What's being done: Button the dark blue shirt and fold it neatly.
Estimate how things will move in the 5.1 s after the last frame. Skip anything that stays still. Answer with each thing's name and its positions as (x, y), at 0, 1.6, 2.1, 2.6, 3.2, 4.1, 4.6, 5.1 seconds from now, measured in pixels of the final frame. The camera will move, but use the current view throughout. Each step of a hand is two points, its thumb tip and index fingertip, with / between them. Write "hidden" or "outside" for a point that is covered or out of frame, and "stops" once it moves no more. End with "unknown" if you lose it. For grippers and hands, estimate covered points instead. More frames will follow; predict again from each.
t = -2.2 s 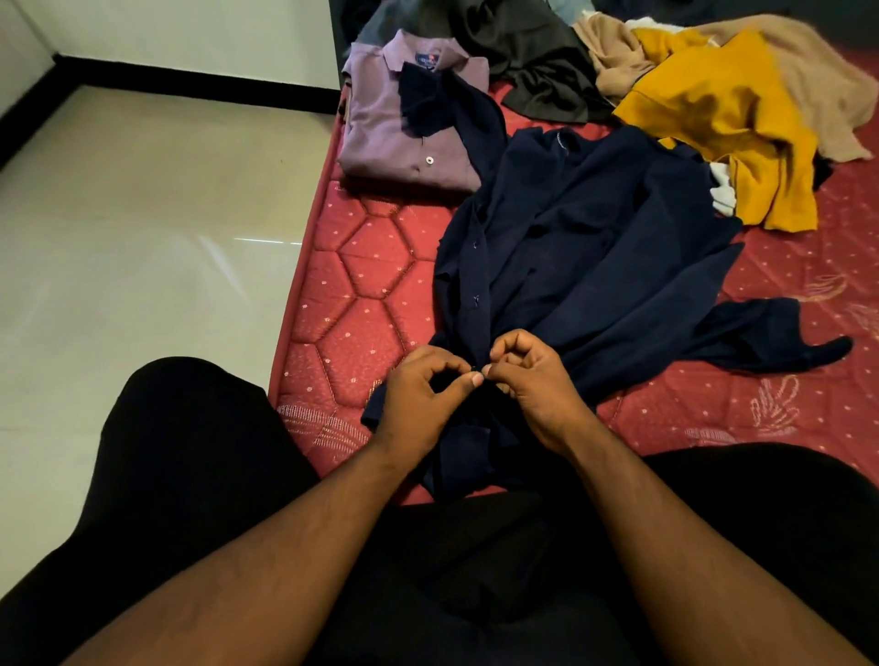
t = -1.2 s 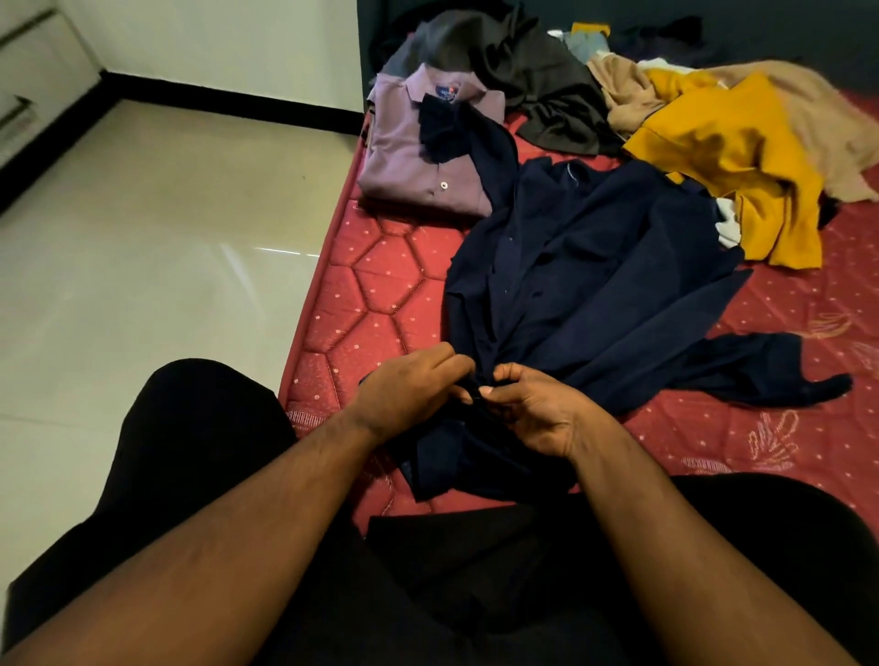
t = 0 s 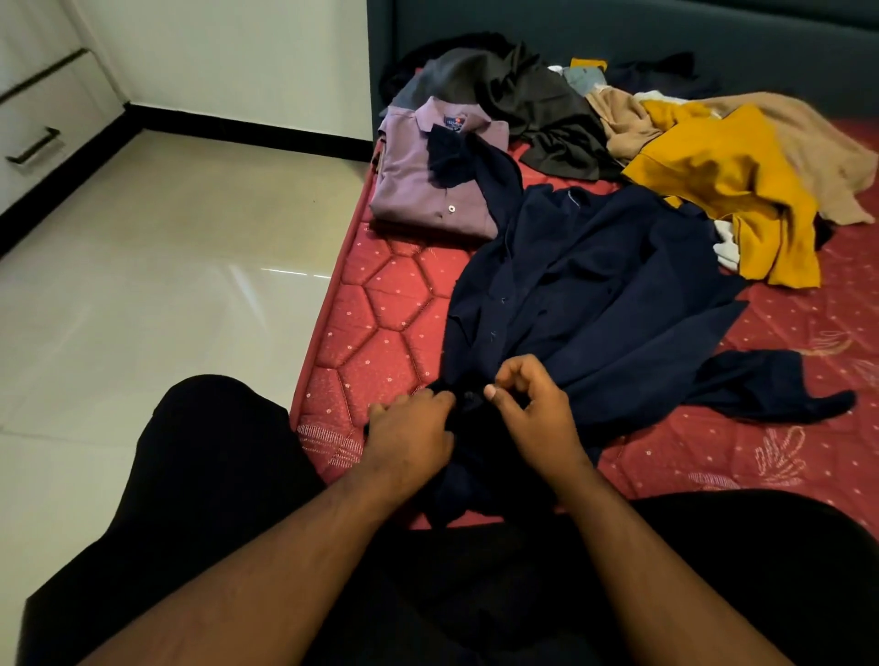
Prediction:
dark blue button-up shirt: (570, 327) (509, 324) (514, 375) (517, 377) (487, 370) (489, 372) (493, 368) (508, 349)
left hand: (451, 430)/(447, 406) (440, 418)/(429, 394) (425, 444)/(373, 404) (428, 377)/(438, 372) (364, 373)/(372, 331) (341, 367)/(346, 318) (359, 364)/(325, 290) (362, 375)/(368, 358)
right hand: (484, 392)/(499, 384) (568, 396)/(555, 384) unknown

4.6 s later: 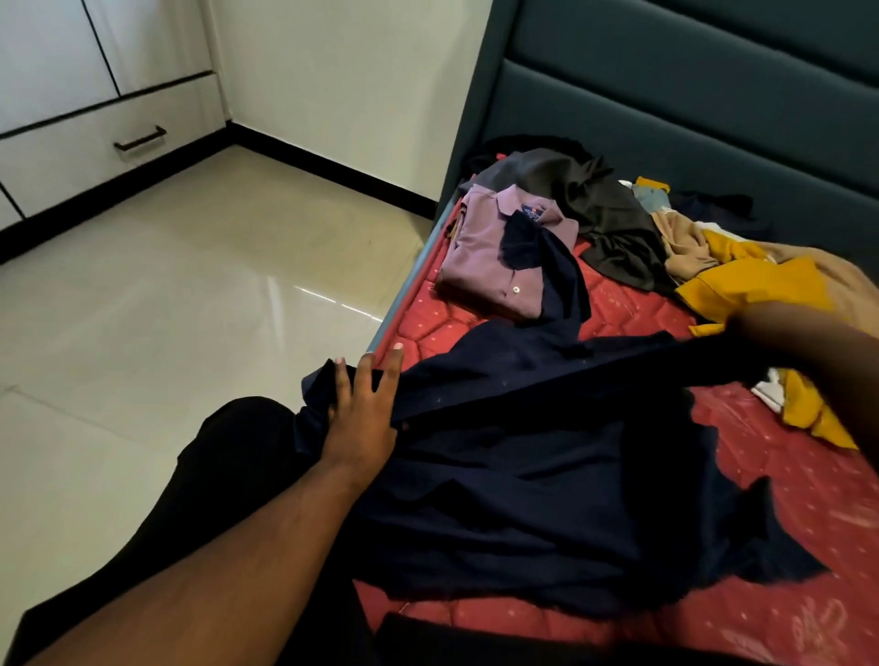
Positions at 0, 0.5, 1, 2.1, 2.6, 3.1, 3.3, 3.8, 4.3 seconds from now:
dark blue button-up shirt: (536, 460) (558, 447) (543, 445) (596, 458) (588, 456) (589, 455) (590, 457) (587, 458) (579, 459)
left hand: (403, 421)/(391, 343) (404, 434)/(415, 419) (405, 431)/(423, 414) (480, 467)/(493, 459) (486, 472)/(495, 454) (482, 471)/(489, 454) (489, 473)/(487, 459) (479, 459)/(479, 450) (424, 471)/(443, 464)
right hand: (738, 338)/(751, 337) (458, 451)/(455, 458) (437, 444)/(433, 431) (509, 478)/(503, 473) (505, 471)/(501, 466) (495, 470)/(497, 444) (497, 471)/(495, 464) (489, 462)/(490, 460) (496, 497)/(521, 490)

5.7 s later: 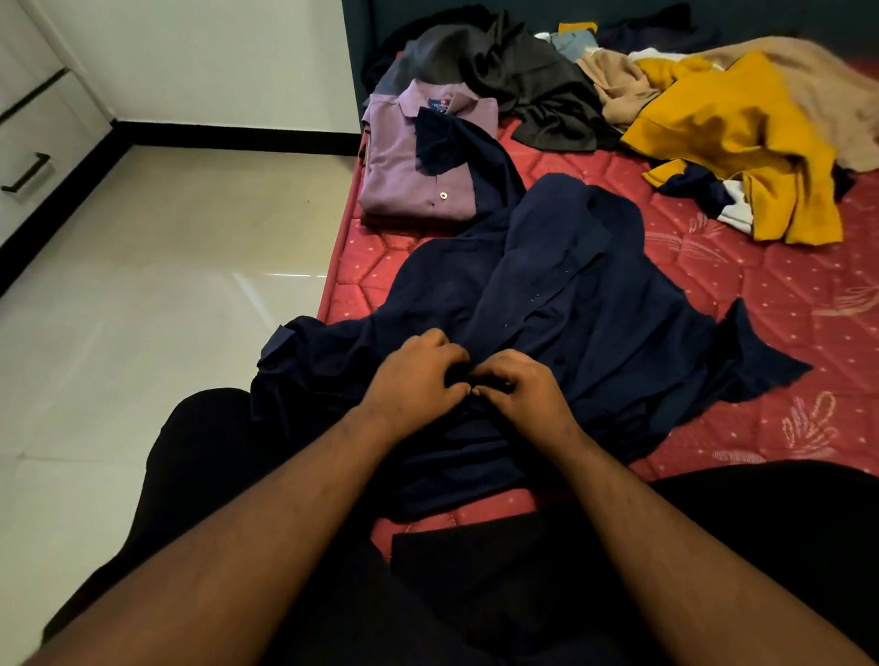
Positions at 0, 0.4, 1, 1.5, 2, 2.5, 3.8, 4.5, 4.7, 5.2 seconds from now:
dark blue button-up shirt: (522, 343) (524, 342) (522, 338) (521, 343) (522, 342) (517, 346) (508, 354) (509, 352) (507, 356) (509, 361)
left hand: (471, 386)/(469, 360) (444, 380)/(444, 359) (452, 348)/(457, 341) (471, 367)/(477, 352) (475, 370)/(478, 362) (463, 382)/(465, 383) (459, 336)/(465, 324) (494, 360)/(492, 327) (499, 372)/(497, 335) (499, 381)/(494, 368)
right hand: (474, 391)/(469, 376) (480, 381)/(472, 369) (480, 377)/(475, 353) (483, 370)/(484, 314) (489, 359)/(488, 355) (484, 366)/(498, 377) (517, 361)/(511, 357) (521, 363)/(515, 348) (524, 366)/(517, 350) (542, 391)/(525, 389)

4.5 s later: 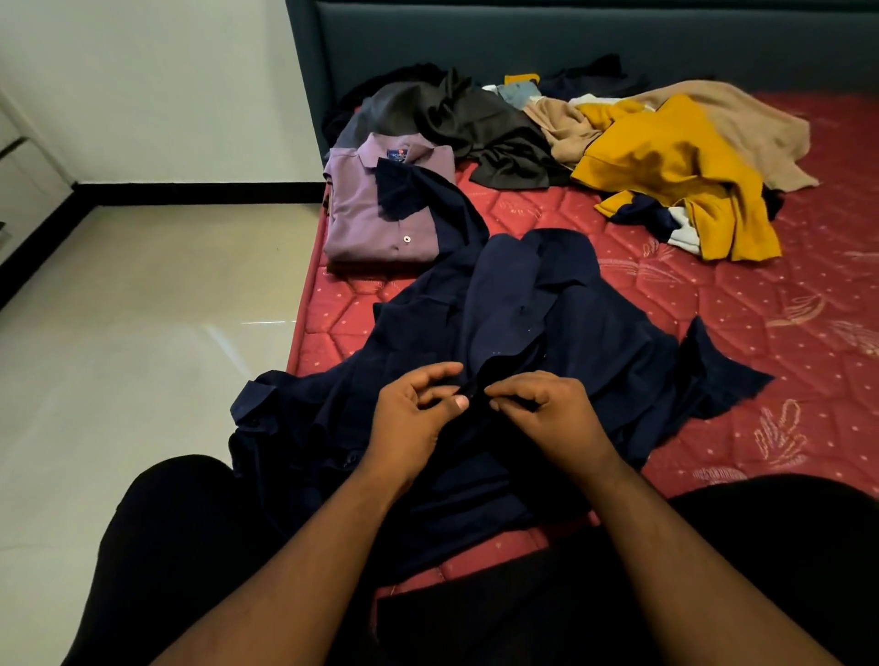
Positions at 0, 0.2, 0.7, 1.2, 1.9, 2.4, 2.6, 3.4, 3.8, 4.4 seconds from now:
left hand: (466, 401)/(461, 368) (473, 412)/(467, 375) (475, 421)/(468, 408) (480, 419)/(472, 396) (480, 422)/(474, 385) (477, 419)/(469, 399) (479, 424)/(478, 410) (471, 417)/(484, 411) (478, 434)/(477, 411) (478, 434)/(480, 413)
right hand: (494, 401)/(486, 387) (498, 404)/(489, 389) (518, 427)/(501, 426) (490, 421)/(486, 414) (490, 423)/(487, 411) (491, 413)/(487, 405) (490, 416)/(494, 414) (496, 422)/(488, 418) (490, 427)/(477, 390) (490, 416)/(503, 424)

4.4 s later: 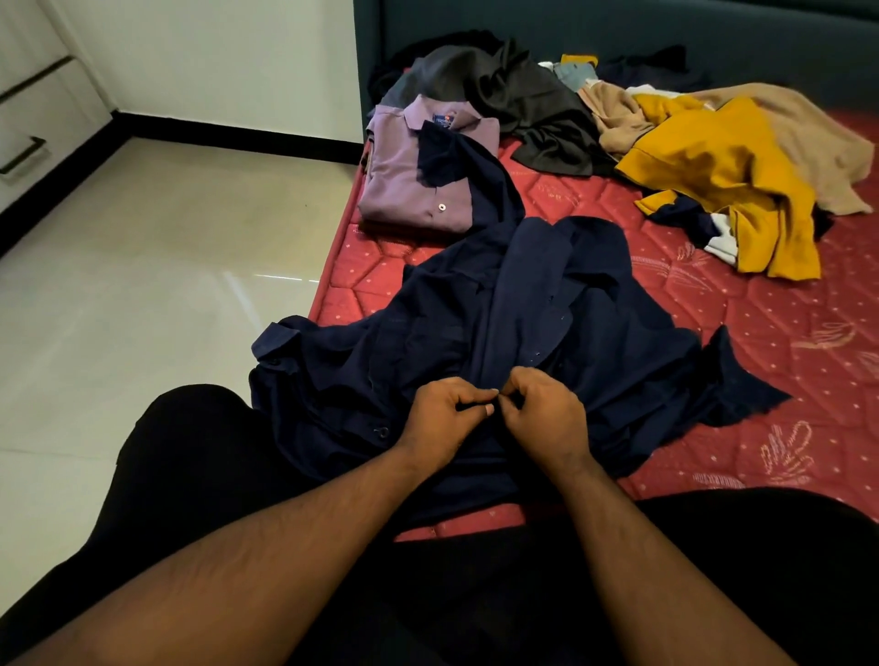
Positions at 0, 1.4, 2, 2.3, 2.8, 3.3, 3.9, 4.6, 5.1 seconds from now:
dark blue button-up shirt: (497, 368) (495, 386) (493, 384) stops
left hand: (488, 406)/(492, 387) (448, 417)/(453, 409) (503, 394)/(497, 373) (469, 367)/(477, 362) (489, 375)/(497, 380) (490, 377)/(502, 376) (500, 402)/(500, 381) (498, 414)/(501, 398) (533, 377)/(521, 366)
right hand: (502, 391)/(514, 400) (529, 404)/(528, 404) (526, 418)/(526, 422) (516, 421)/(516, 414) (529, 387)/(517, 383) (512, 396)/(504, 387) (515, 392)/(511, 385) (515, 398)/(524, 404) (567, 396)/(564, 398)

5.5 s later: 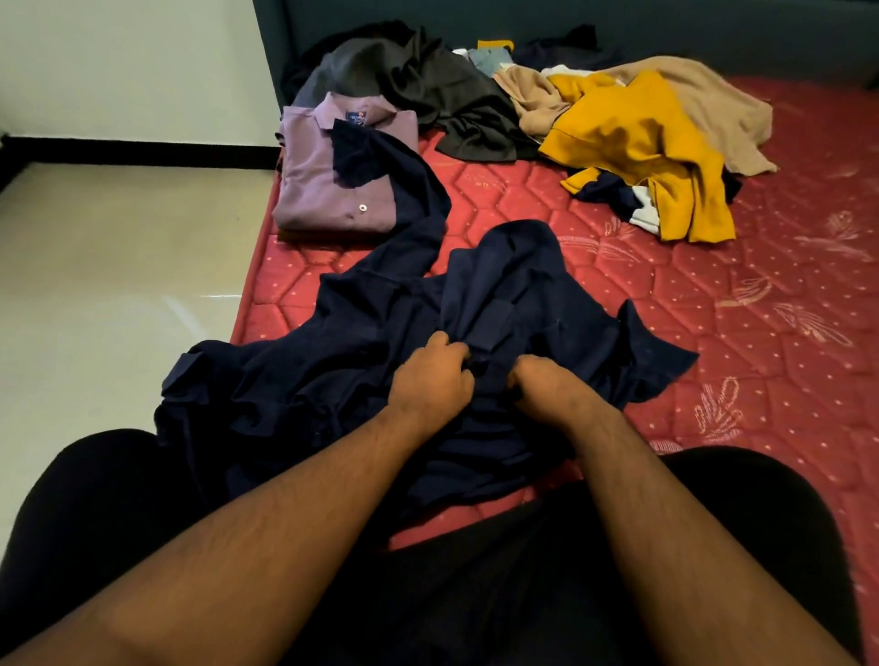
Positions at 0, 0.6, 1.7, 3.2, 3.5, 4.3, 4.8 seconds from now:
left hand: (468, 367)/(464, 353) (476, 351)/(485, 348) (478, 364)/(479, 346) (479, 343)/(480, 337) (494, 334)/(495, 331) (511, 345)/(514, 325) (494, 360)/(509, 362)
right hand: (517, 396)/(519, 411) (502, 356)/(494, 347) (488, 372)/(478, 324) (504, 356)/(496, 350) (511, 352)/(505, 346) (511, 352)/(506, 307) (514, 352)/(526, 358)

